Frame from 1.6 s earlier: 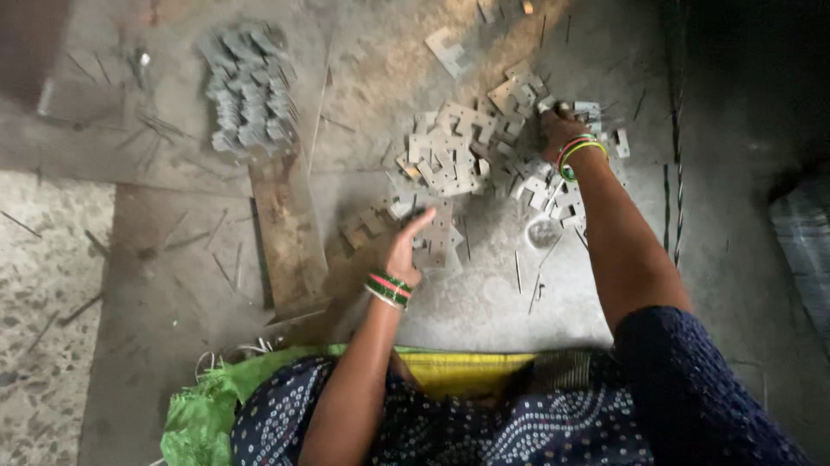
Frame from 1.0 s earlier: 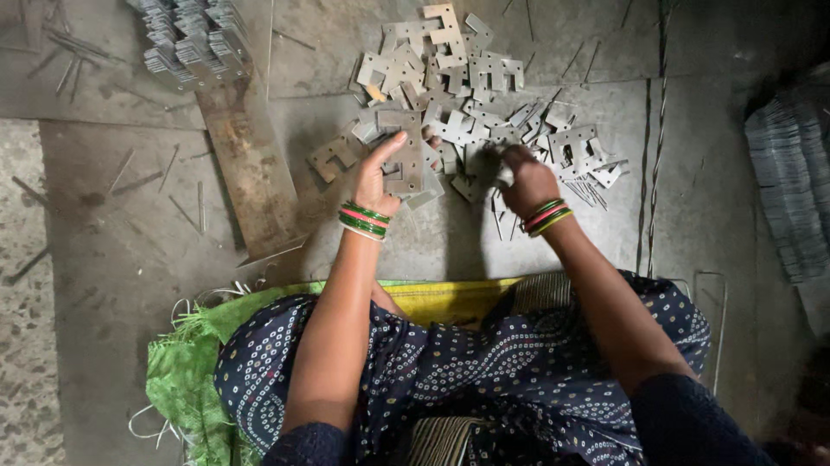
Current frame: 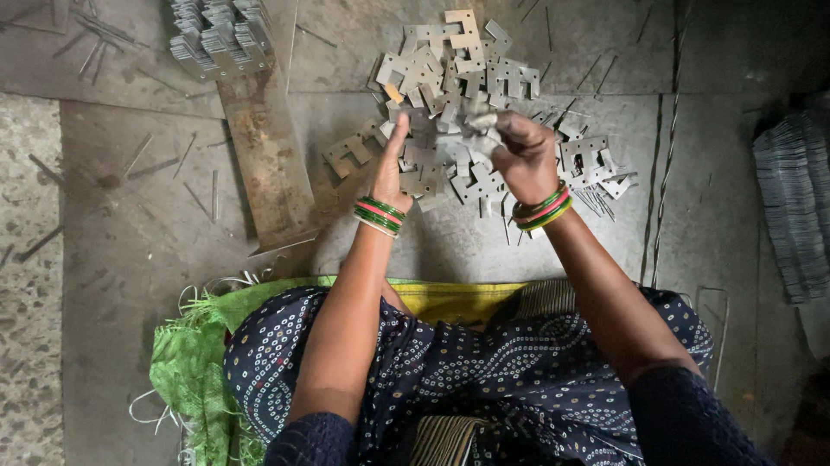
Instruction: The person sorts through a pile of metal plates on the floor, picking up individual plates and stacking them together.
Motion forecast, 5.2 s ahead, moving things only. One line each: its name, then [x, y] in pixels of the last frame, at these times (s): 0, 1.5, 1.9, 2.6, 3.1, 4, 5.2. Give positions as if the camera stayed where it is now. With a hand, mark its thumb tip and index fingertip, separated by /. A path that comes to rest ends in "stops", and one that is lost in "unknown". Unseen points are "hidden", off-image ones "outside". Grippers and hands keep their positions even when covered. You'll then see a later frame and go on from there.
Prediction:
left hand: [402, 125]/[420, 121] [395, 130]/[412, 118] [419, 141]/[425, 133] [411, 131]/[424, 138] [413, 135]/[420, 137] [406, 133]/[423, 136] [405, 140]/[413, 139]
right hand: [479, 138]/[483, 120] [482, 144]/[475, 133] [510, 180]/[491, 159] [515, 158]/[533, 143] [514, 153]/[532, 144] [508, 133]/[492, 122] [482, 168]/[483, 153]

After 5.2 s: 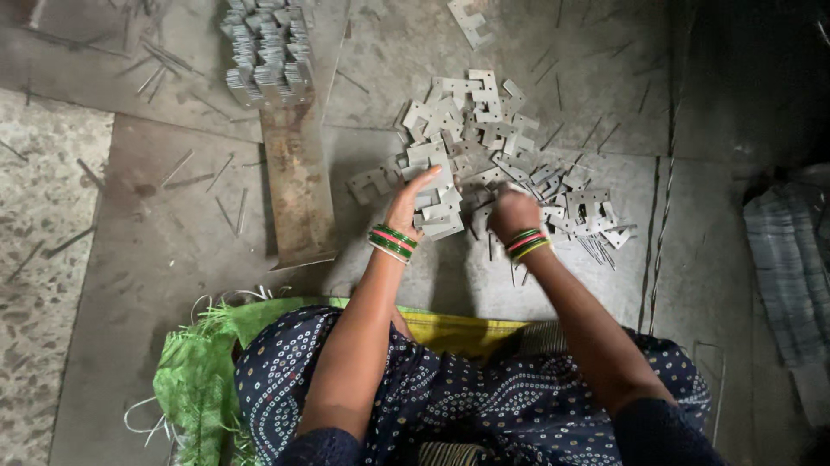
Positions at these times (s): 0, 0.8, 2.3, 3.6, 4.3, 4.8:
stack of E-shaped metal plates: [434, 192] [416, 173] [288, 137] stops
stack of E-shaped metal plates: hidden hidden hidden hidden [417, 184] [438, 179]
left hand: [434, 171]/[439, 170] [415, 156]/[421, 153] [389, 178]/[362, 78] [392, 170]/[390, 160] [407, 190]/[386, 183] [434, 202]/[423, 169]
right hand: [498, 203]/[500, 189] [492, 82]/[499, 65] [590, 145]/[496, 113] [478, 173]/[478, 150] [484, 194]/[473, 180] [524, 160]/[515, 144]

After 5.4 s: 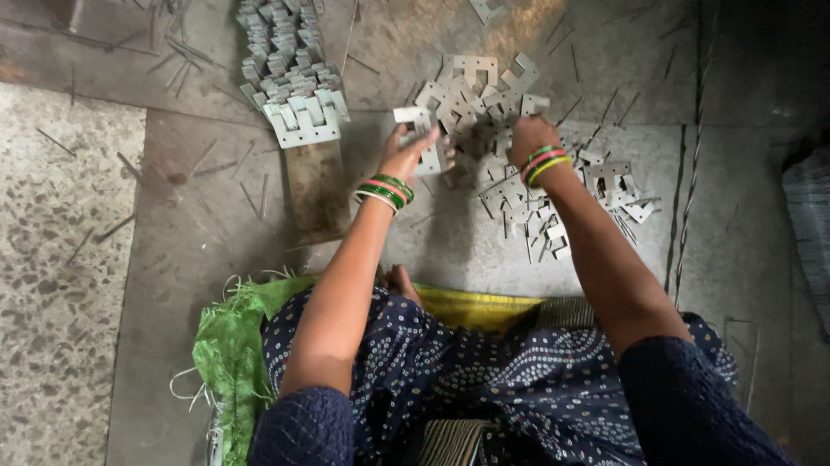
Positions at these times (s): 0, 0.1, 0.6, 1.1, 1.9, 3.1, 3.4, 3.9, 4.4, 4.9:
stack of E-shaped metal plates: [423, 140] [424, 145] [434, 155] [421, 136] [393, 130] [404, 135] [414, 145] [402, 133] [414, 138] [418, 139]
left hand: [430, 133]/[429, 125] [438, 139]/[431, 126] [446, 140]/[446, 136] [405, 95]/[432, 113] [399, 115]/[399, 111] [410, 113]/[407, 112] [407, 104]/[410, 112] [408, 121]/[409, 114] [392, 96]/[413, 107] [424, 116]/[430, 116]
right hand: [508, 142]/[507, 120] [520, 149]/[515, 130] [504, 133]/[528, 109] [483, 121]/[484, 98] [453, 120]/[465, 83] [475, 148]/[470, 135] [452, 107]/[440, 79] [466, 127]/[477, 111] [472, 112]/[456, 91] [492, 133]/[504, 124]

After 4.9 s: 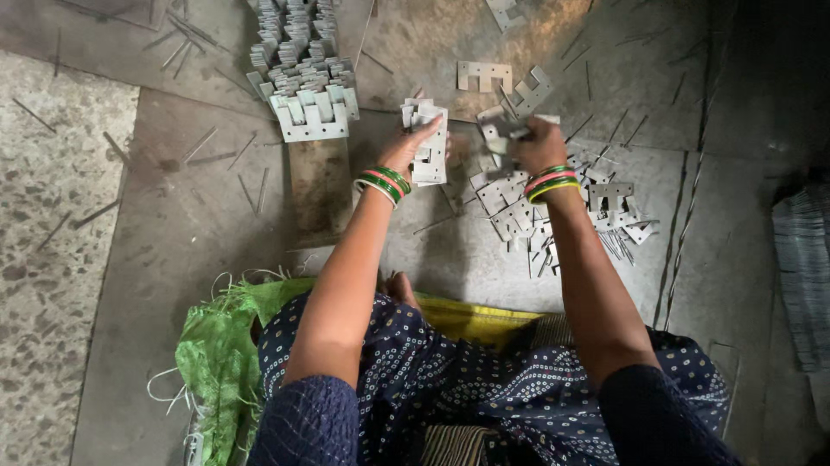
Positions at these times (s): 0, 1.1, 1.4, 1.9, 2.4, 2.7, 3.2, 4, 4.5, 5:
stack of E-shaped metal plates: [427, 142] [415, 141] [408, 131] [400, 130] [403, 135] [410, 133] [419, 147] [420, 162] [421, 169] [445, 180]
gray E-shaped metal plate: [533, 89] [523, 85] [503, 75] hidden hidden hidden hidden hidden hidden hidden
left hand: [436, 120]/[440, 120] [426, 123]/[415, 125] [423, 107]/[423, 111] [411, 110]/[417, 115] [402, 103]/[412, 111] [395, 95]/[430, 113] [374, 111]/[421, 118] [385, 131]/[415, 137] [385, 144]/[429, 139] [437, 152]/[454, 153]
right hand: [500, 141]/[511, 133] [525, 92]/[564, 88] [515, 74]/[522, 63] [492, 102]/[497, 71] [479, 114]/[490, 99] [481, 120]/[497, 98] [510, 101]/[510, 82] [490, 140]/[496, 128] [450, 199]/[456, 181] [521, 197]/[503, 174]

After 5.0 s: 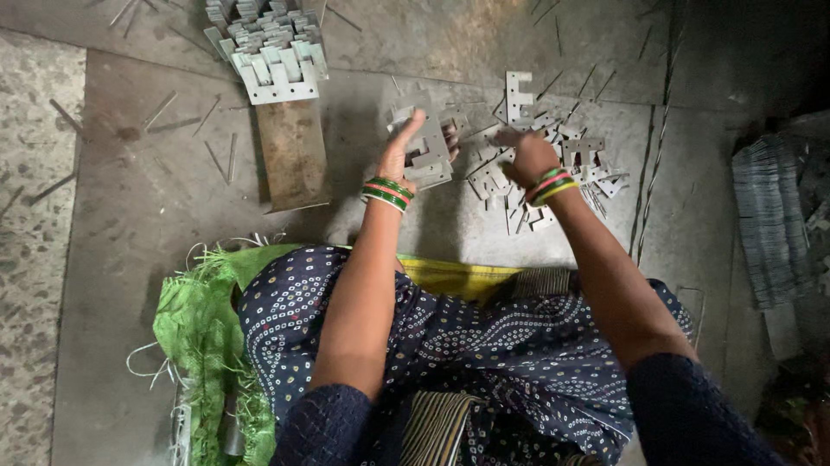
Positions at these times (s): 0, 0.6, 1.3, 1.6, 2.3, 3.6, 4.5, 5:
stack of E-shaped metal plates: [424, 146] [428, 148] [431, 150] [428, 152] [419, 145] [441, 152] [460, 164] [454, 169]
dark E-shaped metal plate: [584, 153] [584, 153] [584, 153] [584, 153] [584, 153] [584, 153] [596, 135] hidden
left hand: [414, 116]/[433, 117] [436, 126]/[436, 123] [420, 115]/[441, 128] [431, 126]/[442, 130] [416, 116]/[435, 123] [434, 121]/[450, 135] [465, 143]/[477, 153] [461, 153]/[469, 153]
right hand: [502, 163]/[483, 139] [509, 185]/[507, 158] [497, 147]/[487, 124] [504, 134]/[510, 121] [467, 142]/[484, 125] [516, 135]/[510, 113] [595, 141]/[591, 138] [564, 174]/[596, 161]

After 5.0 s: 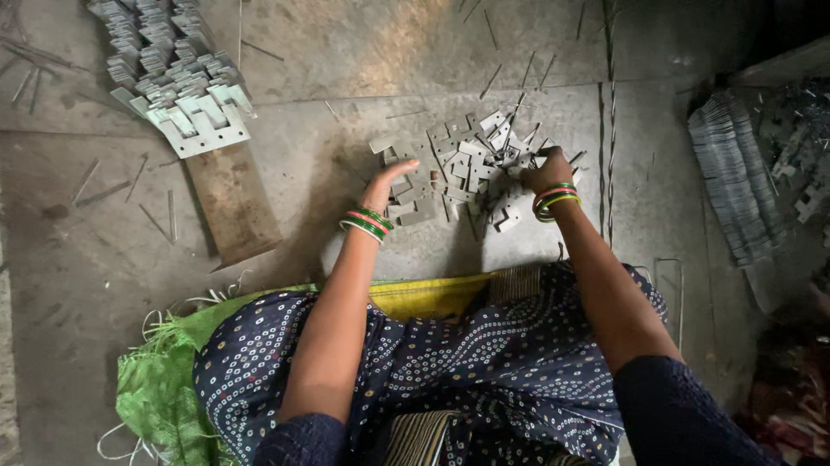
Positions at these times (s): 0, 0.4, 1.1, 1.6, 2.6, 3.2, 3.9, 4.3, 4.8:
stack of E-shaped metal plates: [405, 183] [406, 178] [401, 178] [403, 174] [401, 181] [398, 175] [223, 175] [209, 169] [209, 169]
left hand: [407, 165]/[418, 163] [402, 159]/[412, 154] [396, 159]/[408, 155] [397, 150]/[414, 149] [399, 165]/[410, 161] [393, 146]/[412, 143] [243, 194]/[225, 149] [225, 164]/[207, 66] [240, 175]/[175, 102]
right hand: [518, 168]/[547, 149] [515, 156]/[538, 150] [497, 188]/[500, 161] [486, 197]/[519, 173] [495, 187]/[495, 185] [446, 177]/[435, 174] [421, 206]/[416, 192] [413, 209]/[407, 193] [317, 211]/[289, 170]

